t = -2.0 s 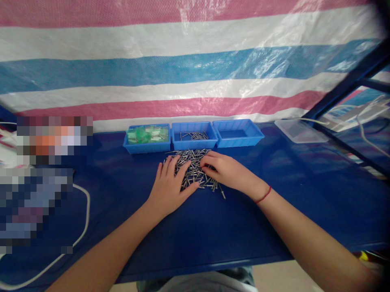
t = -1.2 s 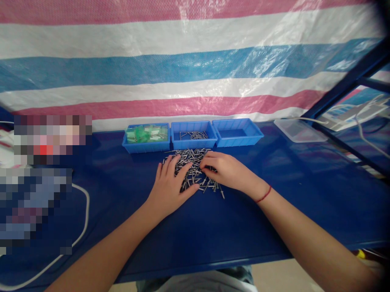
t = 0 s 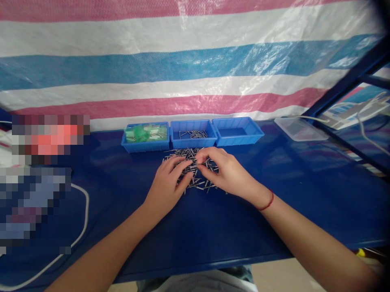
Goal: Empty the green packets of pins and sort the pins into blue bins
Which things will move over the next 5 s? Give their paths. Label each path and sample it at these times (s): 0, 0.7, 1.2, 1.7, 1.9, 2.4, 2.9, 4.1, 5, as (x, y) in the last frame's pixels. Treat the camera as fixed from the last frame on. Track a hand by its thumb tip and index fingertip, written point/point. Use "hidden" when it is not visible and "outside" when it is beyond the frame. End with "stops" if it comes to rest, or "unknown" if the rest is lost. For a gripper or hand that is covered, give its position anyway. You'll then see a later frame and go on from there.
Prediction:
small metal pin: (196, 161) (188, 168) (189, 168) (190, 167) (189, 168) (212, 132) hidden hidden hidden
left hand: (191, 175)/(193, 165) (191, 173)/(193, 171) (191, 174)/(191, 173) (186, 171)/(187, 168) (187, 173)/(187, 168) (198, 192)/(190, 163) unknown
right hand: (201, 166)/(197, 164) (193, 172)/(185, 168) (194, 172)/(192, 174) (195, 169)/(193, 172) (192, 172)/(190, 175) (215, 134)/(212, 134) (230, 191)/(237, 186) (214, 168)/(208, 168) (191, 177)/(192, 176)

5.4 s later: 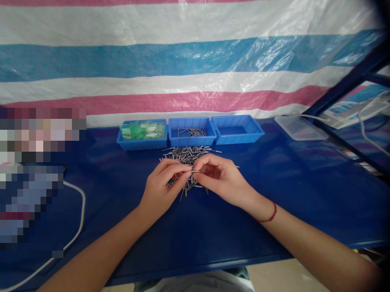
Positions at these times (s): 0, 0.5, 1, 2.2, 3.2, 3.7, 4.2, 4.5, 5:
small metal pin: (193, 171) (193, 174) (219, 123) hidden hidden hidden hidden hidden hidden
left hand: (188, 174)/(191, 170) (189, 175)/(193, 174) (188, 172)/(193, 167) (186, 175)/(193, 174) (190, 176)/(191, 173) (186, 173)/(188, 169) (184, 171)/(189, 170) (183, 172)/(190, 168) (186, 173)/(190, 162)
right hand: (193, 177)/(197, 173) (192, 180)/(196, 177) (220, 129)/(221, 129) (211, 173)/(214, 175) (192, 176)/(190, 180) (195, 173)/(197, 171) (194, 178)/(194, 172) (196, 171)/(193, 172) (224, 133)/(214, 127)

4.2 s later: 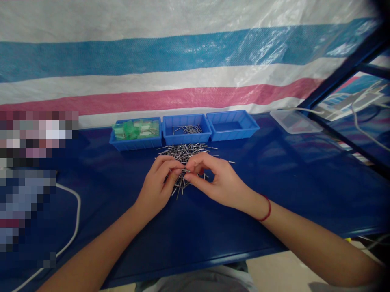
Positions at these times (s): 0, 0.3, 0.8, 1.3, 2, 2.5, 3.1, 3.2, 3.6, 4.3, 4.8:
small metal pin: hidden hidden hidden hidden hidden hidden (204, 153) (196, 161) (185, 170) (186, 170) (191, 121)
left hand: (178, 170)/(183, 168) (178, 170)/(184, 166) (180, 172)/(185, 161) (181, 172)/(186, 164) (183, 174)/(188, 168) (184, 175)/(189, 169) (185, 176)/(188, 170) (186, 176)/(187, 168) (185, 175)/(184, 173) (182, 173)/(184, 171) (180, 173)/(184, 161)
right hand: (188, 177)/(187, 171) (189, 169)/(187, 171) (218, 129)/(208, 124) (219, 162)/(215, 163) (213, 159)/(207, 163) (212, 155)/(210, 160) (211, 154)/(206, 156) (201, 161)/(196, 163) (187, 174)/(186, 175) (189, 174)/(189, 175) (195, 126)/(192, 125)

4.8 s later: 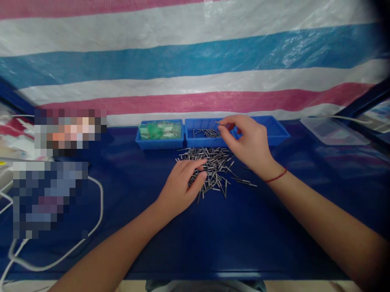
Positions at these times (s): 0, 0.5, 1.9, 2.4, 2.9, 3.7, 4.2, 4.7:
small metal pin: hidden hidden (227, 173) (216, 174) (213, 170) (210, 130) hidden hidden
left hand: (204, 175)/(209, 163) (205, 176)/(211, 175) (206, 179)/(213, 178) (210, 178)/(209, 177) (205, 174)/(209, 172) stops
right hand: (222, 128)/(219, 127) (232, 151)/(226, 147) (234, 172)/(239, 175) (217, 177)/(219, 181) (215, 177)/(215, 176) (214, 135)/(209, 127) (229, 171)/(222, 172) (228, 166)/(224, 169)

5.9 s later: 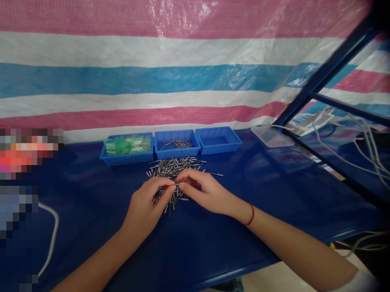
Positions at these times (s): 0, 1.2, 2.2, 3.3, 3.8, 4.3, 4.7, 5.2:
small metal pin: (177, 184) (171, 141) hidden hidden hidden hidden hidden hidden
small metal pin: hidden hidden hidden (176, 185) (174, 183) (182, 138) hidden hidden
left hand: (172, 188)/(173, 187) (171, 188)/(177, 180) (172, 189)/(178, 187) (173, 188)/(175, 189) (172, 187)/(176, 186) (167, 186)/(172, 181) (178, 197)/(178, 182) (178, 192)/(178, 179)
right hand: (180, 186)/(177, 188) (176, 142)/(174, 138) (188, 182)/(191, 186) (178, 190)/(178, 191) (178, 182)/(185, 192) (182, 138)/(183, 144) (189, 186)/(188, 188) (191, 182)/(190, 185)

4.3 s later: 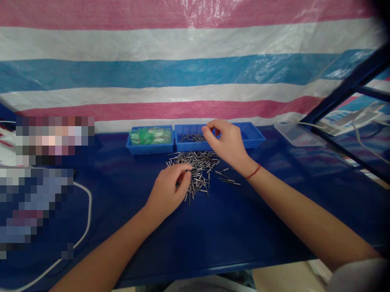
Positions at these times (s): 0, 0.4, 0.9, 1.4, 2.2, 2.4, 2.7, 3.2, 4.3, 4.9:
small metal pin: hidden hidden (207, 172) (198, 173) (198, 164) (196, 137) (191, 123) hidden hidden hidden
left hand: (188, 174)/(192, 170) (196, 186)/(196, 172) (197, 181)/(198, 169) (196, 177)/(197, 175) (192, 174)/(197, 170) (193, 177)/(190, 162) (201, 196)/(186, 162) (196, 192)/(188, 175) (182, 202)/(170, 169) (186, 202)/(182, 181)
right hand: (204, 129)/(204, 135) (208, 177)/(207, 178) (211, 173)/(209, 176) (200, 177)/(198, 181) (202, 165)/(202, 167) (198, 139)/(198, 140) (192, 124)/(194, 129) (202, 184)/(196, 165) (221, 206)/(215, 169) (198, 198)/(187, 177)

